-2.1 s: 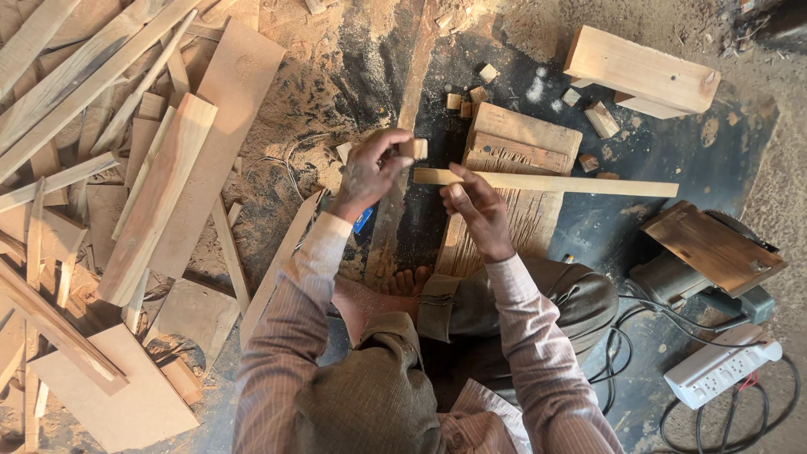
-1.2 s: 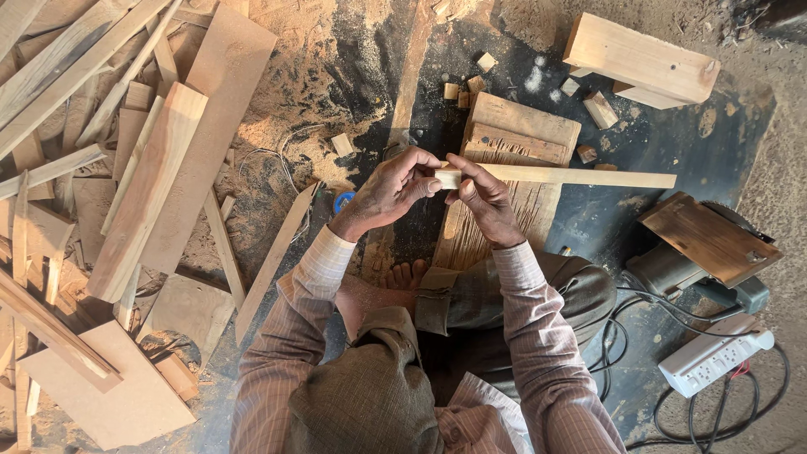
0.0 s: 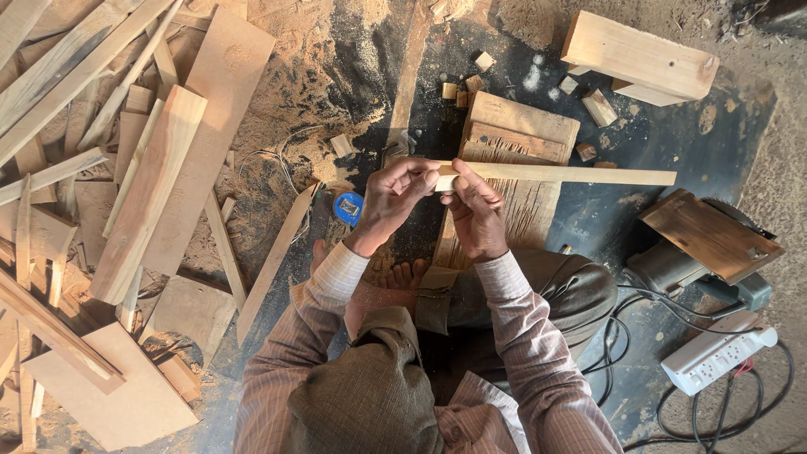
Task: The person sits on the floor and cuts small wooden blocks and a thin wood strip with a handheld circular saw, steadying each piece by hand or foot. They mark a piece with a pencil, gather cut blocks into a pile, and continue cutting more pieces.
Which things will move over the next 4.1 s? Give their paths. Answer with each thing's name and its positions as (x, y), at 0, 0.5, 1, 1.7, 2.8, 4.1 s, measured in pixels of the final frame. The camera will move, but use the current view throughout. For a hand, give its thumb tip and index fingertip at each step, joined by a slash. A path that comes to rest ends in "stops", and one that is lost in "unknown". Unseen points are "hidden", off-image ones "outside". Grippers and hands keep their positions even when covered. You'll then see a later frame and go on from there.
small pale wooden block: (445, 183) (446, 183) (465, 174) (450, 166) (447, 165) (443, 168)
left hand: (432, 179)/(438, 165) (435, 189)/(438, 163) (411, 189)/(399, 156) (441, 192)/(431, 164) (445, 204)/(434, 169) (443, 170)/(438, 157)
right hand: (466, 184)/(460, 163) (464, 188)/(461, 166) (468, 184)/(474, 163) (453, 179)/(463, 155) (447, 175)/(452, 154) (454, 180)/(449, 158)

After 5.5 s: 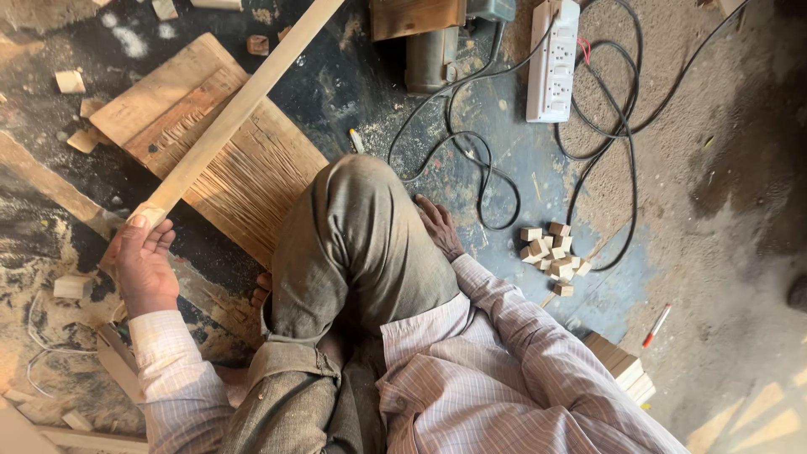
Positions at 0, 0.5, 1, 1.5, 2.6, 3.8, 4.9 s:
long thin wood strip: (246, 101) (240, 105) (242, 95) (232, 107) (258, 79) stops
small pale wooden block: (148, 216) (141, 220) (137, 227) (136, 221) (156, 201) (165, 193) (161, 196)
pencil with yellow end: (357, 141) (357, 141) (357, 141) (357, 141) (357, 141) (234, 198) (326, 139)
left hand: (136, 220)/(141, 213) (124, 219)/(134, 213) (111, 226)/(135, 209) (116, 216)/(129, 205) (151, 202)/(154, 192) (159, 196)/(161, 189) (165, 200)/(135, 184)
right hand: (407, 230)/(403, 201) (449, 270)/(453, 240) (479, 320)/(497, 307) (459, 275)/(473, 250) (383, 145)/(388, 139) (205, 209)/(187, 193) (306, 145)/(295, 143)

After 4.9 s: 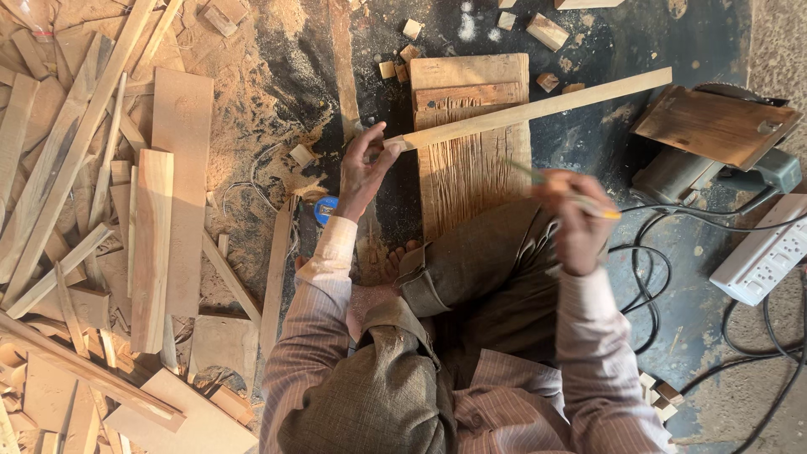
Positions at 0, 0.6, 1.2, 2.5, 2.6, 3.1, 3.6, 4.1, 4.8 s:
long thin wood strip: (530, 111) (528, 111) (528, 111) (530, 105) (529, 103) (512, 102) (516, 103) stops
small pale wooden block: (396, 145) (358, 175) (359, 178) hidden hidden hidden hidden hidden hidden
handheld circular saw: (709, 143) (709, 143) (709, 143) (719, 135) (737, 139) (589, 132) (494, 150) (486, 157) (488, 158)
pencil with yellow end: (566, 192) (624, 265) hidden hidden hidden (586, 276) hidden hidden hidden
left hand: (397, 150)/(384, 125) (354, 176)/(342, 157) (339, 161)/(331, 147) (398, 114)/(393, 103) (397, 111)/(393, 101) (401, 103)/(398, 95) (400, 101)/(399, 93) (394, 106)/(391, 94) (398, 106)/(392, 94)
right hand: (560, 188)/(549, 181) (602, 262)/(602, 271) (715, 254)/(711, 256) (800, 144)/(793, 144) outside/(803, 136) (639, 153)/(641, 129) (514, 151)/(520, 132) (491, 145)/(500, 140) (490, 141)/(494, 145)

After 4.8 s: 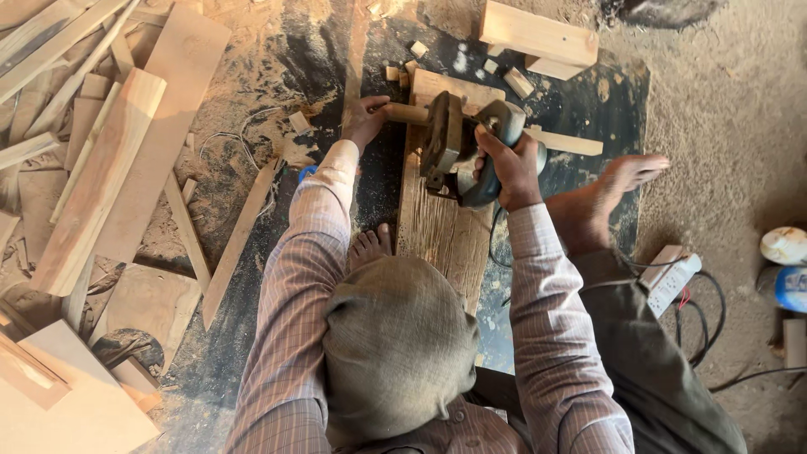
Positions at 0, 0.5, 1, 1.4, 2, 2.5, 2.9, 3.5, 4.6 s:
long thin wood strip: (492, 130) (481, 124) (476, 122) stops
handheld circular saw: (473, 149) (466, 153) (445, 145) (445, 142) (442, 142) (443, 142) (443, 141) (444, 138) (443, 120)
right hand: (480, 131)/(480, 137) (477, 149)/(483, 150) (457, 150)/(463, 150) (458, 150)/(463, 149) (458, 152)/(465, 150) (459, 151)/(465, 154) (457, 152)/(463, 155) (459, 148)/(464, 152) (461, 132)/(464, 135)

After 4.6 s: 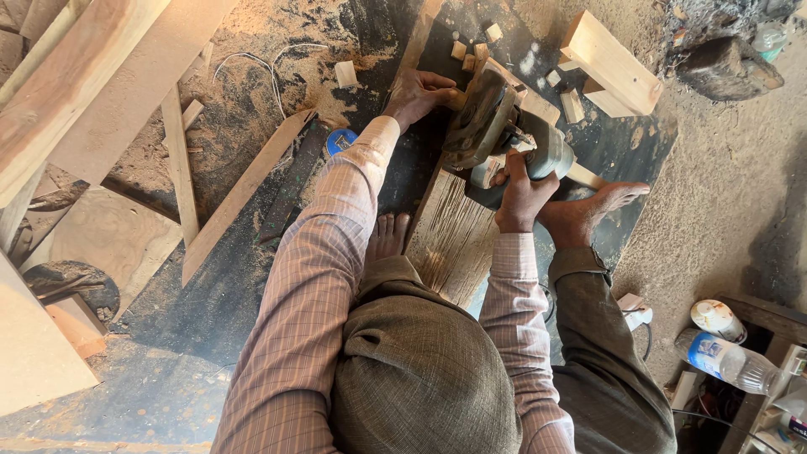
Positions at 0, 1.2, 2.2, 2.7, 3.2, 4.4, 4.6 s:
long thin wood strip: (527, 140) (548, 154) (546, 162) (538, 160) (538, 159) (556, 156) (550, 155)
small pale wooden block: hidden (381, 129) (459, 114) (447, 112) (446, 111) (463, 115) (465, 116)
handheld circular saw: (502, 134) (550, 227) (537, 237) (531, 242) (543, 236) (577, 234) (577, 234)
left hand: (463, 89)/(459, 81) (366, 92)/(361, 74) (461, 121)/(465, 109) (446, 126)/(451, 106) (445, 124)/(452, 106) (464, 126)/(465, 102) (467, 127)/(466, 100)
right hand: (516, 154)/(517, 157) (607, 259)/(588, 260) (586, 270)/(570, 277) (578, 271)/(562, 278) (586, 264)/(581, 260) (478, 140)/(503, 108) (463, 133)/(478, 104)

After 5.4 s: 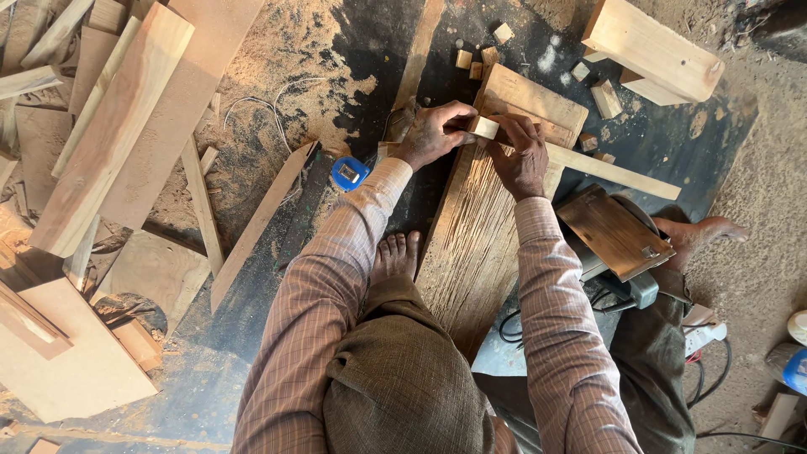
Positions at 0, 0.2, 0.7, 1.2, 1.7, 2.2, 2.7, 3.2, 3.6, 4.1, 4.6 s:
long thin wood strip: (576, 160) (578, 161) (577, 162) (580, 163) (580, 165) (573, 171) (559, 169) (570, 172) (579, 171) stops
small pale wooden block: (483, 127) (483, 128) (482, 128) (482, 129) (478, 129) (469, 134) (462, 135) (464, 135) (471, 135) stops
pencil with yellow end: hidden hidden hidden hidden hidden hidden hidden hidden (571, 365) (506, 183) (495, 177)
left hand: (476, 136)/(478, 111) (475, 136)/(477, 114) (468, 132)/(472, 109) (466, 139)/(469, 116) (464, 134)/(486, 120) (459, 141)/(476, 128) (446, 138)/(466, 127) (455, 140)/(469, 127) (460, 141)/(478, 126) stops
right hand: (479, 142)/(492, 120) (477, 143)/(492, 121) (476, 142)/(490, 121) (476, 142)/(489, 121) (471, 143)/(490, 119) (529, 280)/(533, 277) (538, 340)/(553, 339) (529, 329)/(558, 339) (570, 363)/(567, 365) (503, 193)/(506, 170) (490, 184)/(493, 166)

